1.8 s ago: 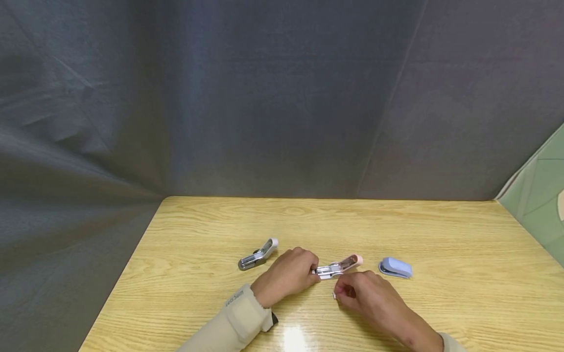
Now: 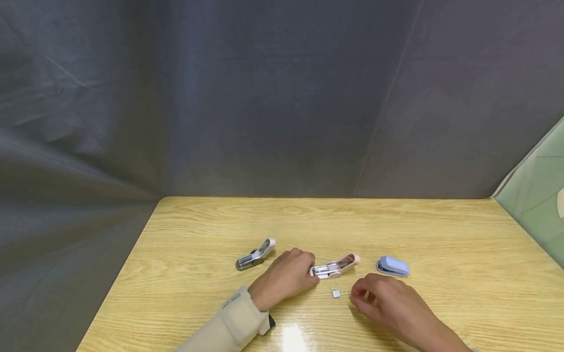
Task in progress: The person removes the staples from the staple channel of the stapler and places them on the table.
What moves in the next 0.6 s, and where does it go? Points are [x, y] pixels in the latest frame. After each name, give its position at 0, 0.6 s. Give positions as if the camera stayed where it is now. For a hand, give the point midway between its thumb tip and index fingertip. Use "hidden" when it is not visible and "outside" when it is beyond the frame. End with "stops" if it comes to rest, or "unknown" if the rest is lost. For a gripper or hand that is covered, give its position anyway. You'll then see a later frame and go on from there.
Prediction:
left hand: [319, 278] [338, 276]
right hand: [359, 301] [386, 299]

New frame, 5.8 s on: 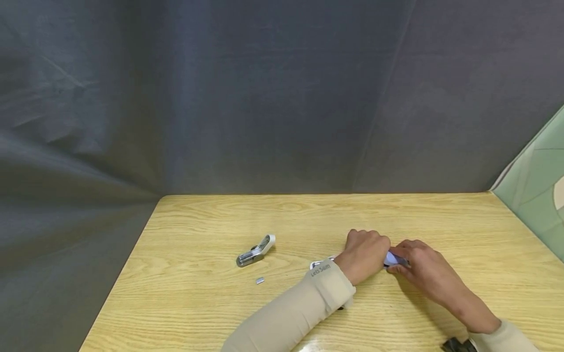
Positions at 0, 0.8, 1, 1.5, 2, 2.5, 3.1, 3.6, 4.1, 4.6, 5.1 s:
light blue stapler: [394, 260] [393, 259] [395, 258] [398, 260] [401, 259] [404, 260] [406, 260] [406, 260] [405, 261] [401, 262] [395, 262]
right hand: [395, 262] [395, 261] [398, 261] [405, 260] [410, 252] [413, 255] [417, 255] [418, 250] [420, 242] [407, 246] [403, 250]

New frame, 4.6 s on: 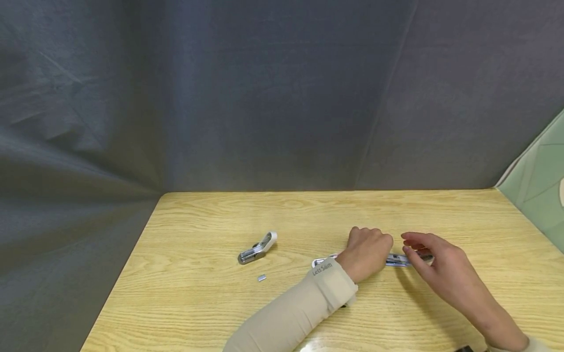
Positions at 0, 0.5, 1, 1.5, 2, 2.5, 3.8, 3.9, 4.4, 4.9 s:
light blue stapler: [404, 260] [398, 260] [396, 260] [392, 260] stops
right hand: [410, 244] [406, 249] [404, 252] [400, 255] stops

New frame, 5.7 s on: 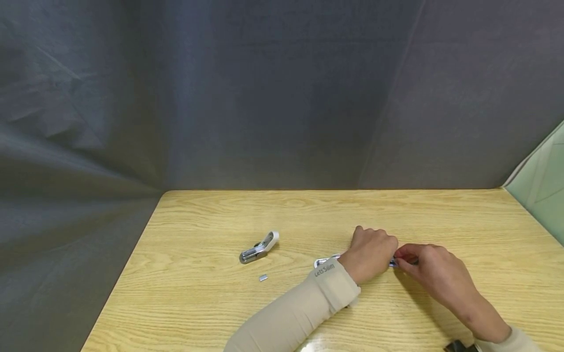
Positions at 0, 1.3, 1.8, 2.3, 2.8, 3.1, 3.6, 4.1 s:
light blue stapler: [393, 263] [395, 264] [395, 263] [397, 264] [398, 262] [400, 260] [411, 258] [412, 258]
small silver staple strip: hidden hidden hidden [397, 258] [401, 265] [398, 268] [396, 278] [392, 280]
right hand: [402, 262] [401, 258] [402, 257] [408, 260] [410, 266] [409, 270] [405, 280] [404, 282]

